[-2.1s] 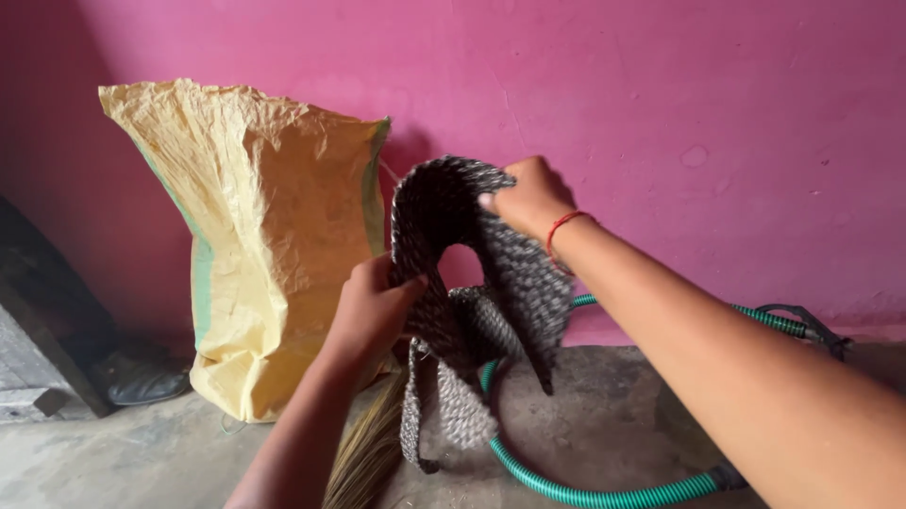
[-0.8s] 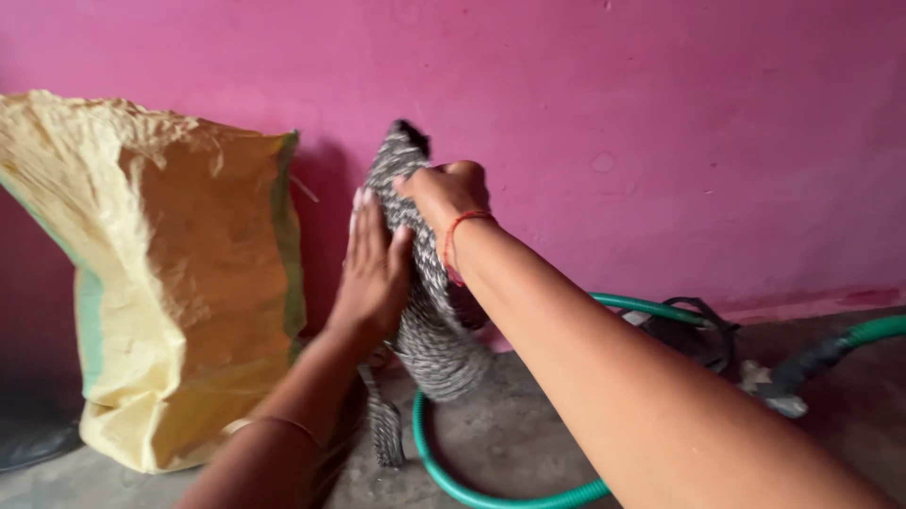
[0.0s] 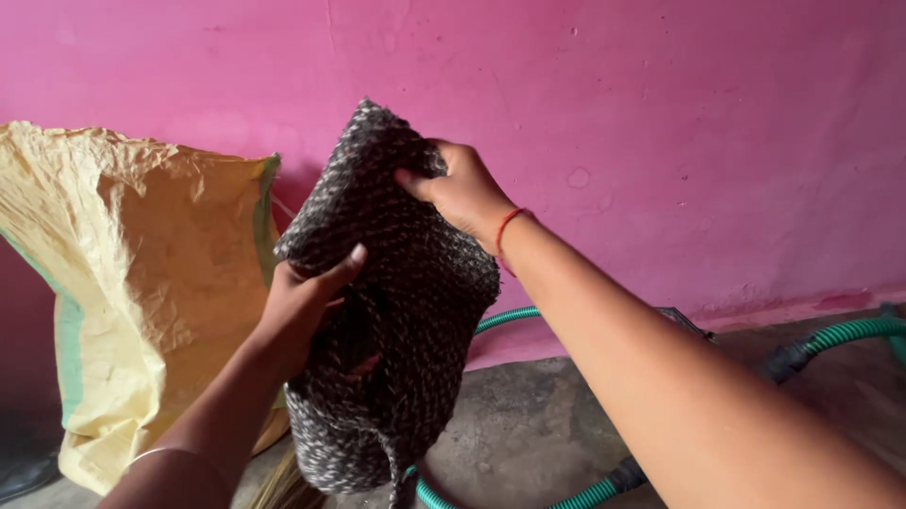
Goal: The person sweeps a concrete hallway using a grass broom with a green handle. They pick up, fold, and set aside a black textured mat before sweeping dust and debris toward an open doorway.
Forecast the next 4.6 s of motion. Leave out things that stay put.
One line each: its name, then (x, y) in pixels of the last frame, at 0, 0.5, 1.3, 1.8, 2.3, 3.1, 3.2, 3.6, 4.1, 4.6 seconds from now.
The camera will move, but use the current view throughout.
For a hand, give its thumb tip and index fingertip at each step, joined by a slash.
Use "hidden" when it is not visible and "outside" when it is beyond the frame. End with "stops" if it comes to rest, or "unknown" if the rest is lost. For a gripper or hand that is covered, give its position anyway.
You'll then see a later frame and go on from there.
black and grey woven mat: (389, 290) (393, 286) (344, 274) (332, 321) (373, 340) (370, 288) (363, 267) (323, 283) (345, 270) (253, 344)
left hand: (362, 254)/(357, 244) (365, 206)/(352, 210) (278, 204)/(270, 210) (323, 264)/(308, 271) (389, 259)/(348, 231) (313, 237)/(342, 255) (299, 239)/(329, 260) (256, 236)/(287, 258) (288, 242)/(314, 260) (224, 294)/(235, 304)
right hand: (389, 171)/(393, 140) (407, 253)/(431, 255) (449, 395)/(448, 400) (406, 251)/(405, 250) (382, 254)/(399, 246) (368, 203)/(396, 226) (350, 197)/(384, 216) (298, 213)/(331, 228) (302, 214)/(337, 220) (224, 260)/(251, 251)

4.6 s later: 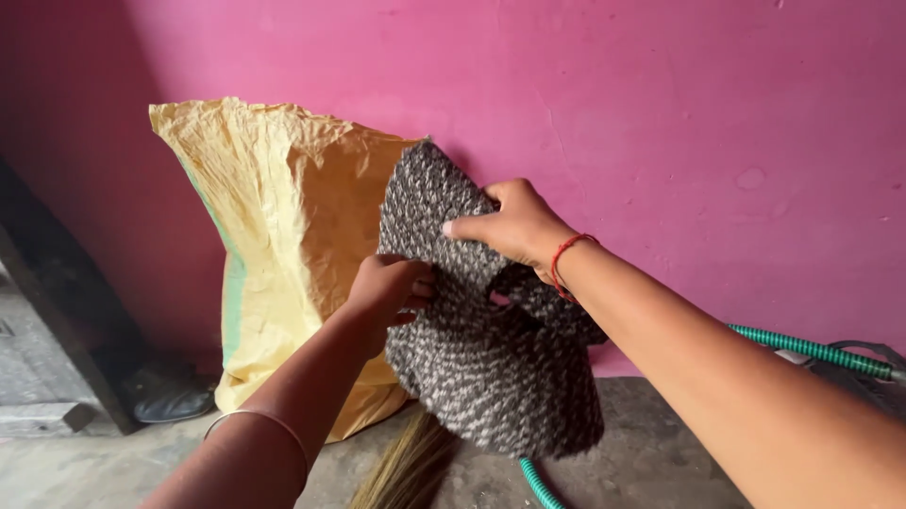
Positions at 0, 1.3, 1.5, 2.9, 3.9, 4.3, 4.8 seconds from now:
black and grey woven mat: (474, 311) outside outside stops
grass broom with green handle: (401, 469) (401, 469) (401, 469) outside (443, 407) (480, 305) (619, 273)
left hand: (426, 264)/(429, 275) outside outside outside (289, 453)/(295, 434) (406, 370)/(410, 380) (538, 326)/(539, 321)
right hand: (448, 230)/(463, 224) outside outside outside (394, 381)/(403, 396) (433, 262)/(441, 283) (510, 286)/(530, 299)

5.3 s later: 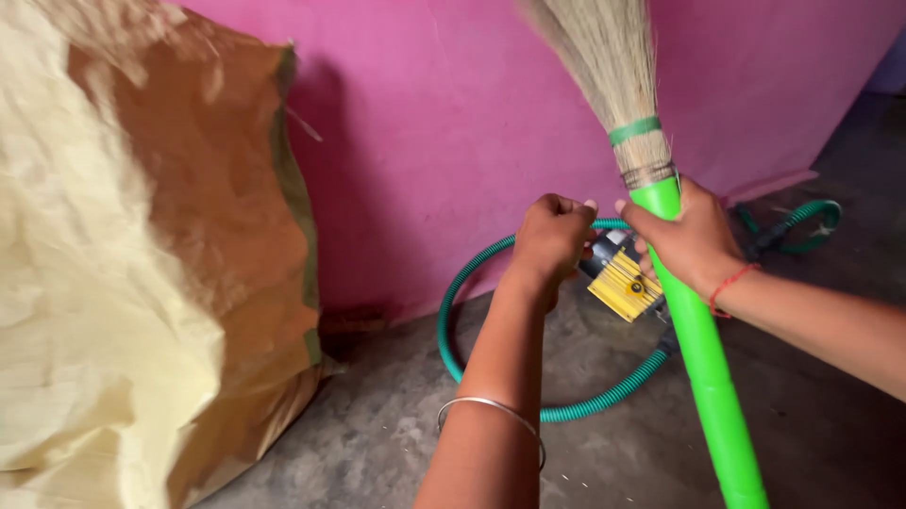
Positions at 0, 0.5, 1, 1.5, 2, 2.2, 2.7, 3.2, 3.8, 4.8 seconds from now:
grass broom with green handle: (648, 173) (452, 227) outside outside hidden hidden hidden outside outside outside
left hand: (597, 201)/(586, 216) (487, 222)/(463, 230) outside/(73, 485) outside outside outside outside outside (314, 503)/outside outside
right hand: (620, 204)/(639, 204) (461, 292)/(465, 265) outside/(257, 480) outside unknown

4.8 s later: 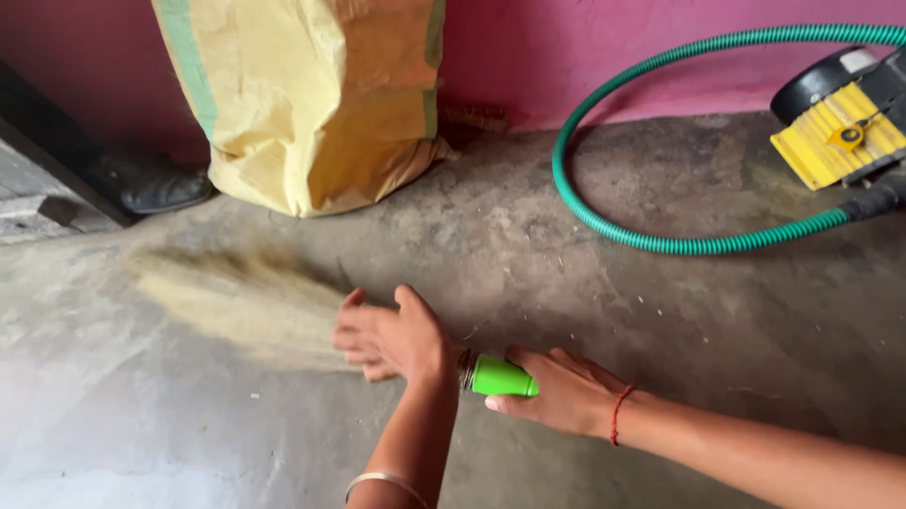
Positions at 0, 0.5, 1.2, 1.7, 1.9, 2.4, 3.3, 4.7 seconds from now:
grass broom with green handle: (467, 370) (515, 353) (551, 335) (577, 334) (639, 290) (650, 323) (722, 340) (857, 327)
left hand: (405, 294)/(357, 298) (425, 315)/(400, 308) (449, 316)/(444, 302) (551, 267)/(541, 257) (572, 254)/(559, 243) (631, 258)/(647, 217) (703, 228)/(703, 214) (707, 227)/(705, 213)
right hand: (494, 404)/(511, 378) (538, 389)/(556, 365) (569, 368)/(584, 352) (608, 360)/(621, 339) (657, 316)/(673, 310) (680, 352)/(696, 343) (735, 374)/(755, 388) (836, 341)/(837, 368)

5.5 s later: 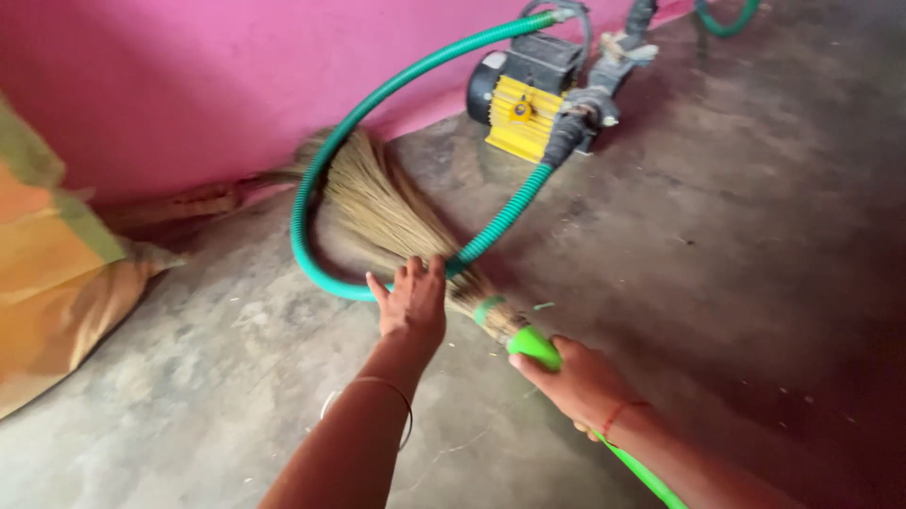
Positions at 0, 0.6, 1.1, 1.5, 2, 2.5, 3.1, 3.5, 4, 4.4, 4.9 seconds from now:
grass broom with green handle: (512, 329) (539, 322) (833, 405) outside outside outside outside outside outside (855, 459) outside
left hand: (427, 296)/(435, 267) (457, 300)/(449, 258) (551, 327)/(557, 284) (549, 329)/(557, 262) (415, 355)/(414, 295) (469, 360)/(462, 275) (345, 379)/(337, 315) (366, 382)/(366, 327) (384, 384)/(390, 324) (400, 370)/(401, 311) (406, 364)/(405, 299)
right hand: (516, 362)/(538, 371) (541, 350)/(586, 398) (833, 437)/(903, 503) outside outside outside outside outside outside outside outside

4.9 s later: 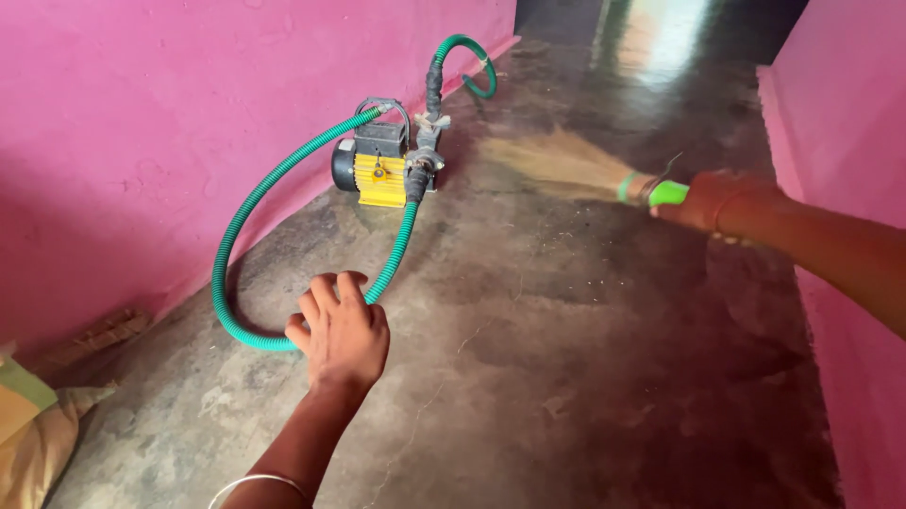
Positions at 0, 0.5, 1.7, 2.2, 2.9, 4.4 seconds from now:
grass broom with green handle: (646, 191) (617, 197) (520, 276) (548, 216) (511, 113) (533, 274)
left hand: (374, 313)/(360, 279) (375, 313)/(363, 281) (405, 323)/(391, 290) (383, 319)/(362, 285) (281, 288)/(252, 248) (347, 350)/(301, 322)
right hand: (648, 213)/(699, 224) (620, 221)/(659, 210) (539, 299)/(567, 276) (609, 239)/(618, 209) (628, 119)/(652, 65) (580, 285)/(584, 263)

